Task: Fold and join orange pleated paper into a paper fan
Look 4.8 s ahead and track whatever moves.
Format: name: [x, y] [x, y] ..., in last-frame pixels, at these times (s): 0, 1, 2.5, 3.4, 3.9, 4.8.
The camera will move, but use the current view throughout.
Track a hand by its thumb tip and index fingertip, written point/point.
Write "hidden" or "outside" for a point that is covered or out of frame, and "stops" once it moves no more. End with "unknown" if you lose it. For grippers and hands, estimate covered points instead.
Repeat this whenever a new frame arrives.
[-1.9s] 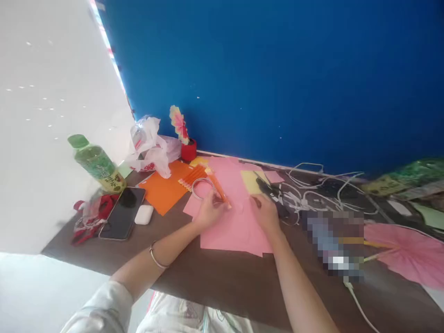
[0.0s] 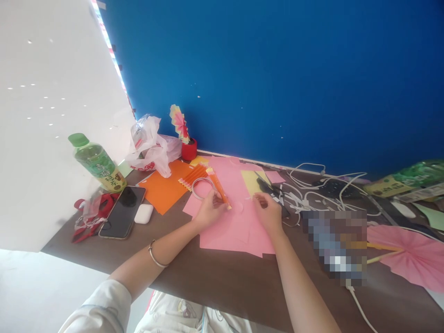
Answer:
narrow orange pleated paper: [219, 188] [220, 189] [217, 184] [177, 167] [177, 165] [213, 179]
wide orange pleated paper: [195, 175] [195, 175] [195, 175] [195, 175] [189, 172] [245, 200]
thin white tape backing strip: [250, 198] [245, 202] [292, 195] hidden hidden hidden
left hand: [231, 205]/[220, 200] [231, 206]/[222, 201] [228, 202]/[219, 198] [184, 182]/[182, 179] [182, 182]/[181, 178] [214, 201]/[208, 195]
right hand: [255, 199]/[255, 196] [252, 204]/[247, 201] [292, 197]/[289, 193] [224, 180]/[226, 186] [191, 166]/[197, 165] [245, 190]/[244, 188]

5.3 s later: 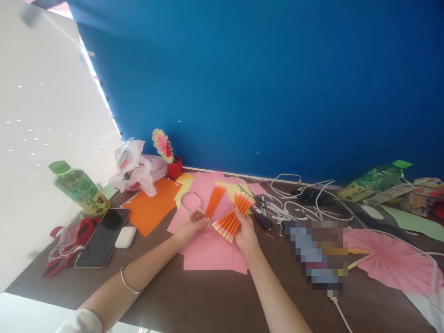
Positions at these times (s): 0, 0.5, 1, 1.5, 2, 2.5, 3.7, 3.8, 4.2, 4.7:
wide orange pleated paper: [233, 218] [228, 217] [226, 211] [228, 213] [228, 213] [232, 215] stops
right hand: [236, 208]/[236, 204] [232, 210]/[229, 210] [221, 216]/[223, 210] [220, 214]/[223, 215] [218, 218]/[218, 216] [222, 223]/[223, 221] [219, 221]/[220, 219] stops

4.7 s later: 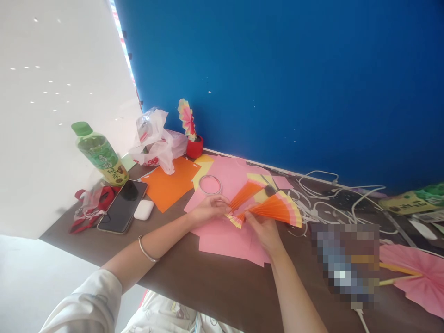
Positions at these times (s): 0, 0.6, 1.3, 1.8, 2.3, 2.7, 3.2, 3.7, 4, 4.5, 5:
wide orange pleated paper: [269, 209] [268, 208] [266, 207] [267, 210] [266, 210] [267, 211] [267, 210] [270, 217] [272, 216] [271, 219] [274, 220]
left hand: [231, 210]/[229, 205] [232, 211]/[229, 206] [233, 212]/[230, 207] [233, 213]/[231, 209] [234, 215]/[232, 210] [234, 214]/[233, 211] [233, 221]/[235, 211] [230, 209]/[234, 207] [231, 210]/[234, 208] [231, 216]/[232, 211] [232, 216]/[235, 213]
right hand: [245, 210]/[243, 210] [244, 208]/[244, 209] [242, 208]/[242, 205] [242, 211]/[247, 206] [243, 211]/[248, 206] [242, 210]/[248, 206] [243, 211]/[248, 207] [244, 212]/[248, 212] [246, 210]/[247, 209] [242, 209]/[242, 210] [237, 215]/[239, 212]

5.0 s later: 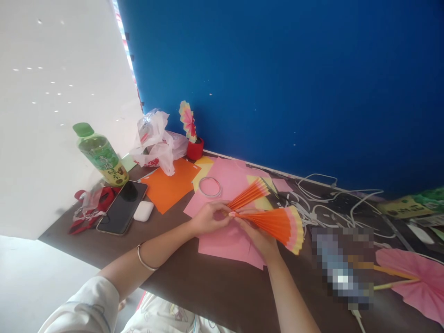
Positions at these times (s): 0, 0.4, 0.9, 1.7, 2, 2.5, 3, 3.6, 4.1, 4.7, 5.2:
narrow orange pleated paper: [247, 195] [250, 200] [239, 190] [247, 196] [247, 195] [248, 195] [246, 193] [248, 195] [252, 198] [246, 194] [248, 196]
wide orange pleated paper: [273, 223] [274, 222] [279, 211] [266, 218] [265, 219] [266, 224] [265, 227] [266, 225] [264, 219] [262, 213] [263, 211]
left hand: [231, 218]/[235, 215] [233, 219]/[237, 217] [227, 203]/[221, 203] [232, 209]/[228, 208] [230, 212]/[225, 210] [234, 215]/[223, 210] [230, 207]/[220, 206] [230, 209]/[221, 208] [232, 211]/[223, 209] [228, 206]/[218, 206] [229, 207]/[219, 207]
right hand: [237, 217]/[239, 215] [237, 218]/[238, 213] [244, 212]/[248, 211] [234, 214]/[232, 213] [234, 214]/[233, 211] [235, 211]/[235, 211] [233, 212]/[234, 214] [233, 213]/[234, 212] [233, 214]/[235, 208] [246, 213]/[250, 204] [253, 214]/[259, 204]

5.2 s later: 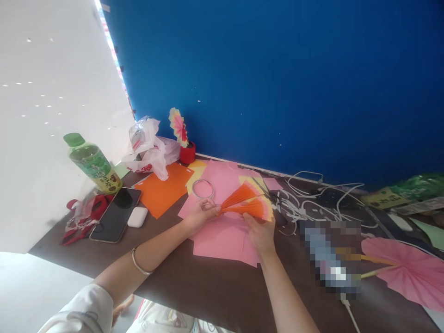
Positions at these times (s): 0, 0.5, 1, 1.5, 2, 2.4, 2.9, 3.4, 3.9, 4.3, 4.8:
narrow orange pleated paper: [238, 195] [239, 197] [240, 198] [243, 201] [243, 204] [234, 216] [221, 232] stops
wide orange pleated paper: [253, 209] [252, 209] [250, 208] [248, 210] [247, 213] [238, 223] [229, 239] stops
left hand: [220, 207]/[211, 208] [220, 208]/[212, 208] [221, 209]/[218, 206] [224, 212]/[229, 211] [226, 216]/[228, 215] [227, 218]/[230, 219] [230, 224]/[231, 226] [230, 224]/[232, 227] [230, 224]/[232, 229] [230, 225]/[232, 228] [230, 222]/[231, 224]
right hand: [243, 212]/[249, 202] [250, 210]/[254, 202] [258, 209]/[259, 205] [261, 207]/[261, 201] [261, 207]/[264, 200] [253, 207]/[253, 199] [238, 215]/[236, 208] [238, 215]/[237, 209] [238, 215]/[236, 208] [237, 215]/[241, 201] [237, 212]/[240, 200]

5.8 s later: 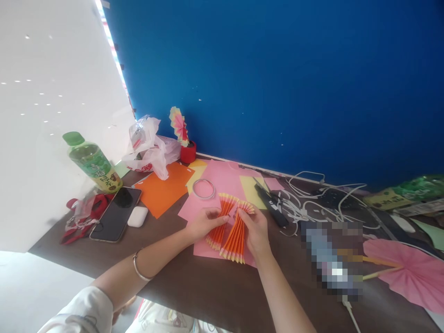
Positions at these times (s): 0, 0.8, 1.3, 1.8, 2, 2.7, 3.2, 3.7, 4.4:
narrow orange pleated paper: [220, 222] [222, 227] [222, 229] [221, 230] [221, 231] [222, 231] [222, 230] [221, 230] [218, 222]
left hand: [229, 218]/[230, 218] [229, 218]/[233, 222] [231, 222]/[235, 222] [230, 222]/[234, 224] [229, 222]/[233, 224] [229, 222]/[233, 223] [230, 221]/[234, 223] [228, 218]/[233, 223] [224, 209]/[227, 217]
right hand: [239, 210]/[241, 205] [237, 213]/[239, 206] [236, 212]/[237, 210] [237, 211]/[236, 211] [237, 211]/[237, 214] [237, 210]/[238, 217] [235, 210]/[235, 212] [236, 210]/[236, 209] [243, 210]/[242, 210]

